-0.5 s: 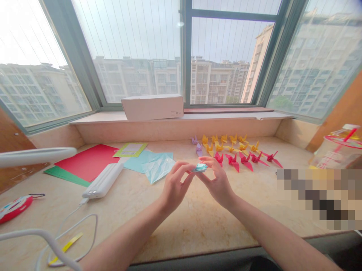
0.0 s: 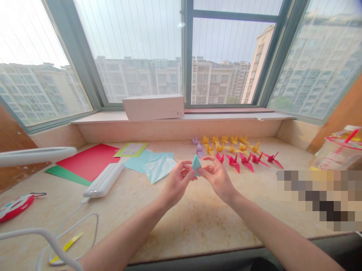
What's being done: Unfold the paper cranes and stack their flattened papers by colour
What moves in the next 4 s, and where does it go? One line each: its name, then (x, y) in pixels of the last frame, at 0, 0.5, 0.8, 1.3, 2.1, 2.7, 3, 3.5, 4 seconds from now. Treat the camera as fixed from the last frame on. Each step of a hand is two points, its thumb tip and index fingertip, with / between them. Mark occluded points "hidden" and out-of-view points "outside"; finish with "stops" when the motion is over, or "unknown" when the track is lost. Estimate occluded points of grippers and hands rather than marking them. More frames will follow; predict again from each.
light blue paper crane: (196, 165) (197, 167) (197, 167) (196, 165) (195, 167) (196, 171) (197, 171) (195, 171) (192, 172)
left hand: (197, 171)/(195, 166) (195, 171)/(195, 164) (196, 171)/(197, 171) (195, 169)/(192, 166) (194, 169)/(195, 169) (195, 172)/(197, 167) (197, 174)/(196, 171) (196, 169)/(190, 162) (191, 163)/(188, 161)
right hand: (198, 170)/(202, 162) (200, 170)/(202, 171) (203, 170)/(200, 171) (198, 172)/(200, 163) (203, 167)/(196, 166) (202, 168)/(197, 168) (202, 169)/(198, 168) (199, 170)/(199, 163) (199, 174)/(195, 169)

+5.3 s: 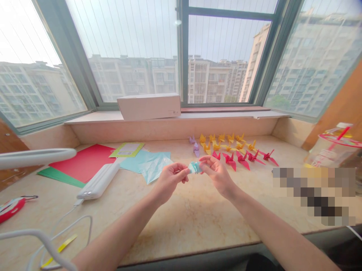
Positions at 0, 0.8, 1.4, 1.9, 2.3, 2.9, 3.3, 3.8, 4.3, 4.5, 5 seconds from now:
light blue paper crane: (195, 168) (200, 164) (198, 167) (199, 172) (195, 177) (189, 166) (192, 170) (190, 172) (195, 178) (189, 177) (187, 171)
left hand: (191, 169)/(190, 173) (193, 172)/(191, 179) (193, 173)/(197, 173) (182, 163)/(190, 171) (191, 170)/(196, 167) (189, 168)/(191, 161) (194, 174)/(196, 166) (178, 162)/(180, 151) (197, 179)/(198, 171) (196, 177)/(196, 174) (191, 172)/(192, 172)
right hand: (199, 164)/(199, 162) (208, 158)/(207, 154) (203, 164)/(203, 160) (198, 172)/(197, 169) (196, 172)/(193, 169) (197, 168)/(196, 165) (198, 168)/(195, 163) (199, 168)/(197, 168) (200, 171)/(197, 172) (198, 174)/(196, 174) (196, 175)/(194, 173)

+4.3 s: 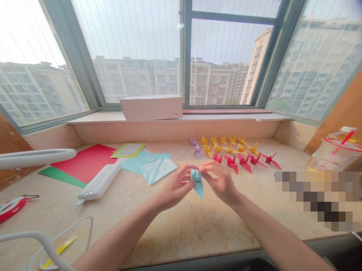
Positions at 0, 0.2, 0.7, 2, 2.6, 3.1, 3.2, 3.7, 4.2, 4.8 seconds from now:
light blue paper crane: (197, 180) (191, 179) (189, 173) (187, 177) (187, 177) (191, 177) (195, 169) (196, 171) (203, 171) (203, 171)
left hand: (199, 182)/(201, 173) (199, 179)/(199, 176) (193, 174)/(194, 174) (193, 170)/(191, 177) (194, 172)/(194, 178) (194, 173)/(194, 174) (194, 172)/(190, 164) (196, 174)/(189, 164) (201, 181)/(199, 185) (201, 183)/(202, 184)
right hand: (202, 173)/(199, 174) (201, 176)/(198, 176) (198, 177)/(196, 175) (195, 175)/(195, 175) (194, 175)/(193, 181) (198, 172)/(198, 175) (201, 170)/(202, 172) (202, 165)/(203, 158) (210, 158)/(209, 155) (208, 159)/(208, 156)

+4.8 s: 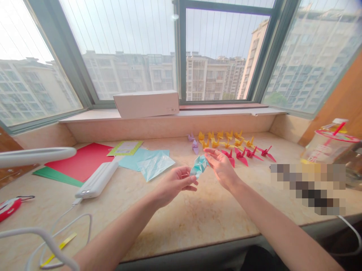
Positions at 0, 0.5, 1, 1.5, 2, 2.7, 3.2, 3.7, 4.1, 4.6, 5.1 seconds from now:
light blue paper crane: (200, 166) (201, 168) (196, 165) (196, 167) (198, 171) (190, 168) (193, 168) (187, 174) (186, 167) (193, 165) (198, 162)
left hand: (198, 177)/(199, 179) (199, 180)/(199, 182) (196, 171)/(198, 180) (198, 176)/(196, 179) (195, 173)/(194, 177) (187, 166)/(187, 170) (186, 167)/(186, 170) (192, 177)/(192, 170) (183, 170)/(183, 171) (181, 170)/(181, 174) (171, 163)/(171, 168)
right hand: (205, 154)/(204, 151) (203, 156)/(203, 153) (198, 164)/(199, 161) (200, 161)/(198, 159) (199, 160)/(198, 158) (193, 170)/(191, 163) (196, 164)/(197, 166) (191, 172)/(189, 173) (192, 175)/(188, 179) (200, 160)/(199, 158) (199, 158)/(197, 158)

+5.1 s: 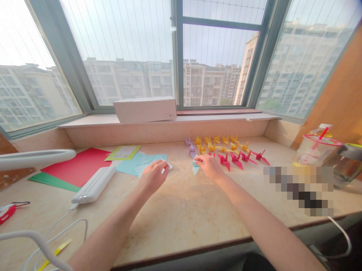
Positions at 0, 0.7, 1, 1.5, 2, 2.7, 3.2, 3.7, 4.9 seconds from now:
left hand: (168, 167)/(168, 172) (159, 165)/(159, 171) (160, 165)/(159, 171) (160, 165)/(158, 172) (160, 165)/(158, 172) (160, 166)/(159, 172) (160, 166)/(159, 171) (161, 174)/(160, 171) (156, 167)/(152, 173)
right hand: (196, 162)/(194, 162) (200, 158)/(197, 157) (200, 158)/(197, 157) (200, 157)/(196, 155) (199, 159)/(195, 158) (198, 159)/(194, 157) (196, 161)/(193, 156) (199, 158)/(196, 157) (185, 188)/(178, 189)

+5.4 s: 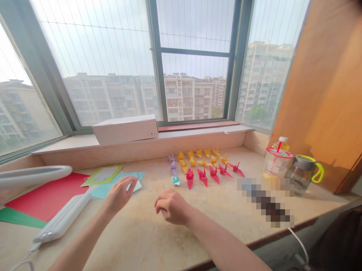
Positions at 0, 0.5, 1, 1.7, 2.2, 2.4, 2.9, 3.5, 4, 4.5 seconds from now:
red paper crane: (236, 169) (236, 169) (236, 169) (236, 169) (236, 169) (236, 169) (236, 169) (234, 162) (161, 203) (162, 199)
left hand: (137, 180)/(140, 182) (183, 216)/(187, 203) (153, 190)/(145, 201) (159, 197)/(152, 207) (161, 202)/(155, 212) (162, 202)/(155, 213) (162, 203)/(155, 213) (162, 203)/(155, 213) (162, 200)/(165, 192) (164, 204)/(167, 191)
right hand: (162, 209)/(159, 216) (165, 223)/(160, 222) (188, 186)/(181, 193) (183, 190)/(179, 197) (173, 180)/(168, 179) (173, 182)/(171, 178) (205, 163)/(203, 160) (231, 165)/(231, 166) (166, 200)/(156, 199) (165, 200)/(161, 204)

